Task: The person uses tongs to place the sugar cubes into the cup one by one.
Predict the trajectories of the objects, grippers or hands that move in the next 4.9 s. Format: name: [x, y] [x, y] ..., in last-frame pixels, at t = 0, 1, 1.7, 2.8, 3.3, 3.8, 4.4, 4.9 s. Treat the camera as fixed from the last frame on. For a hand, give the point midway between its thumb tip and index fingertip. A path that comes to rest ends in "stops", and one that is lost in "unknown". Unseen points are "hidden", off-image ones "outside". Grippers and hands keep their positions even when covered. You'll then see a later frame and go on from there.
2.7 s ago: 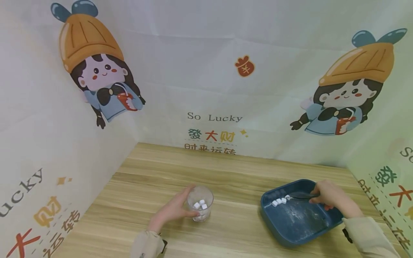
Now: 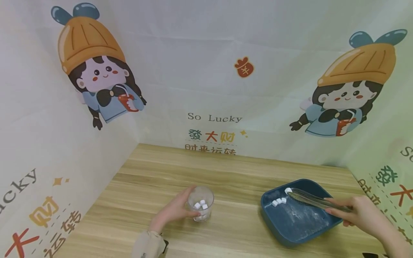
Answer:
metal tongs: [319, 202] [279, 184] [243, 182] [230, 189] [241, 188] [271, 184] [293, 188] [302, 193]
white sugar cube: [288, 191] [249, 177] [217, 180] hidden hidden hidden hidden hidden
right hand: [311, 200] [275, 183] [241, 179] [228, 185] [240, 184] [266, 181] [286, 186] [295, 190]

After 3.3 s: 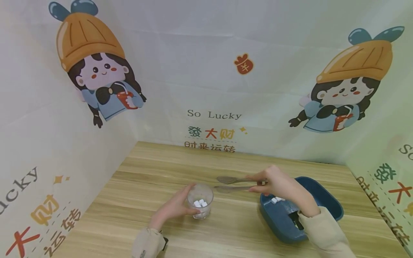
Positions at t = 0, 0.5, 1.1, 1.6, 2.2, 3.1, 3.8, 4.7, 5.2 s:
metal tongs: [240, 184] [270, 180] [291, 184] [301, 189] [300, 191] [297, 192] [297, 192] [304, 194] [304, 196]
right hand: [239, 180] [265, 178] [285, 183] [293, 186] [295, 188] [291, 191] [291, 191] [297, 192] [297, 194]

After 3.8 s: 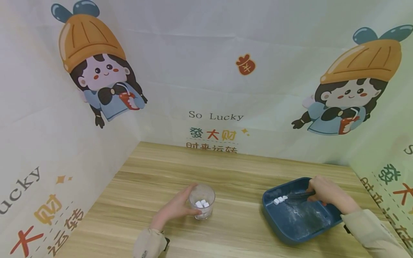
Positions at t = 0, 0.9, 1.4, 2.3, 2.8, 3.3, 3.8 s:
metal tongs: [300, 194] [307, 196] [308, 199] [301, 197] [281, 190] [257, 186] [232, 184]
white sugar cube: [285, 197] [286, 195] [283, 195] [272, 192] [251, 185] [228, 184] [208, 184]
right hand: [294, 194] [300, 195] [300, 197] [295, 194] [276, 188] [254, 184] [233, 181]

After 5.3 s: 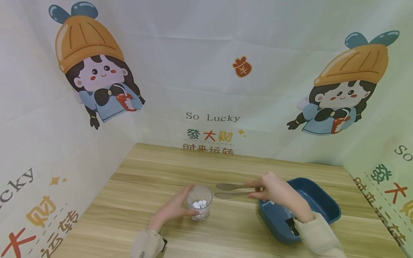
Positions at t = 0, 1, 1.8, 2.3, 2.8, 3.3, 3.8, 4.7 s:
metal tongs: [239, 191] [278, 191] [291, 193] [292, 194] [291, 195] [291, 196] [292, 196] [301, 195]
right hand: [238, 187] [272, 188] [286, 191] [286, 191] [286, 193] [285, 194] [286, 194] [293, 193]

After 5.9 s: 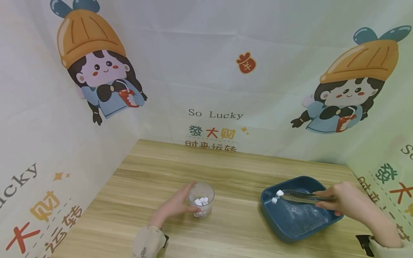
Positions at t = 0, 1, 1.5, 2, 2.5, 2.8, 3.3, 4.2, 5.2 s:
metal tongs: [308, 198] [278, 186] [262, 179] [240, 176] [226, 179] [226, 181] [230, 184] [260, 187] [289, 192]
white sugar cube: [279, 193] [249, 183] [234, 177] [214, 176] [203, 180] hidden hidden hidden hidden
right hand: [301, 196] [274, 185] [259, 177] [239, 174] [226, 176] [225, 178] [229, 180] [256, 183] [283, 189]

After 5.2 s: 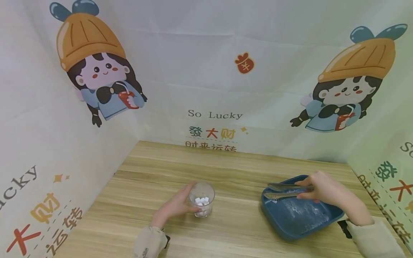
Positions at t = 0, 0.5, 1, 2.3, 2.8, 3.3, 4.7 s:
metal tongs: [289, 191] [291, 191] [288, 194] [286, 196] [294, 199] [299, 203] [265, 195]
white sugar cube: [275, 200] [275, 200] [275, 200] [274, 199] [276, 200] [278, 199] [237, 194]
right hand: [283, 188] [286, 189] [283, 190] [282, 193] [286, 196] [292, 199] [262, 193]

